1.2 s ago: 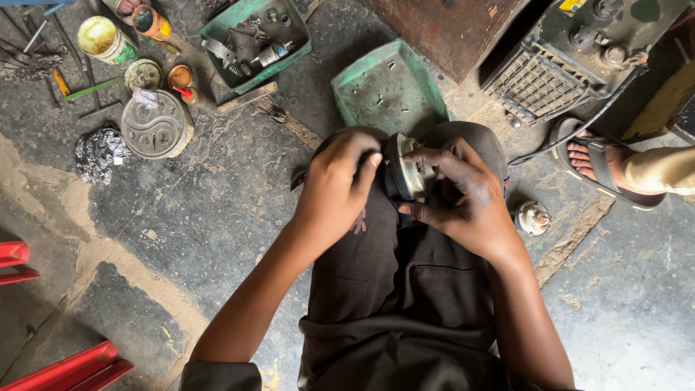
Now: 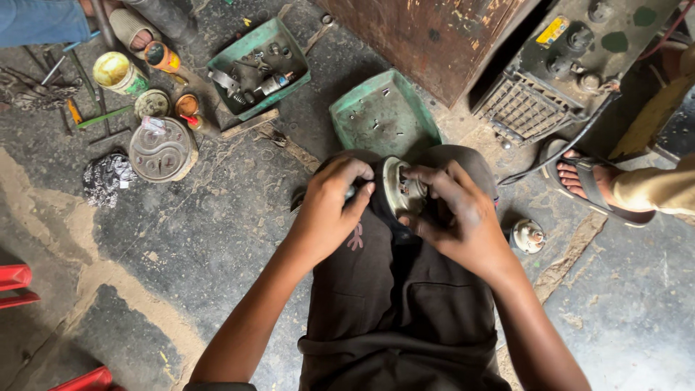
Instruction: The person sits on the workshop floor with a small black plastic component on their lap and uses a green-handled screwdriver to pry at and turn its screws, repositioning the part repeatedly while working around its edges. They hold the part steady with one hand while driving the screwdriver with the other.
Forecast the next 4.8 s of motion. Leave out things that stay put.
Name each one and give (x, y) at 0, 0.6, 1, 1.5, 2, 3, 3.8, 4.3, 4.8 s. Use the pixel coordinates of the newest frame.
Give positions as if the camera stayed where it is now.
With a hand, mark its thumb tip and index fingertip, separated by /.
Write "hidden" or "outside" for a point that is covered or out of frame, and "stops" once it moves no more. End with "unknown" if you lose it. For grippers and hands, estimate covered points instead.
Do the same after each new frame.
round black and silver horn component: (400, 190) (398, 186) (397, 186) (399, 188) (401, 185) (408, 177) (411, 176) (410, 177) (407, 180)
small green-handled screwdriver: (351, 191) (349, 191) (350, 188) (351, 183) (353, 178) (365, 174) (365, 177) (368, 179) hidden
left hand: (371, 185)/(366, 176) (372, 180)/(370, 174) (373, 181)/(370, 172) (372, 176)/(370, 167) (372, 171)/(365, 149) (390, 173)/(380, 160) (393, 176)/(379, 153) (391, 171)/(381, 159) (384, 170)/(376, 167)
right hand: (405, 226)/(414, 170) (397, 227)/(406, 177) (399, 225)/(406, 174) (392, 229)/(407, 175) (394, 223)/(405, 166) (404, 213)/(416, 159) (405, 211)/(418, 156) (406, 214)/(418, 159) (402, 218)/(415, 160)

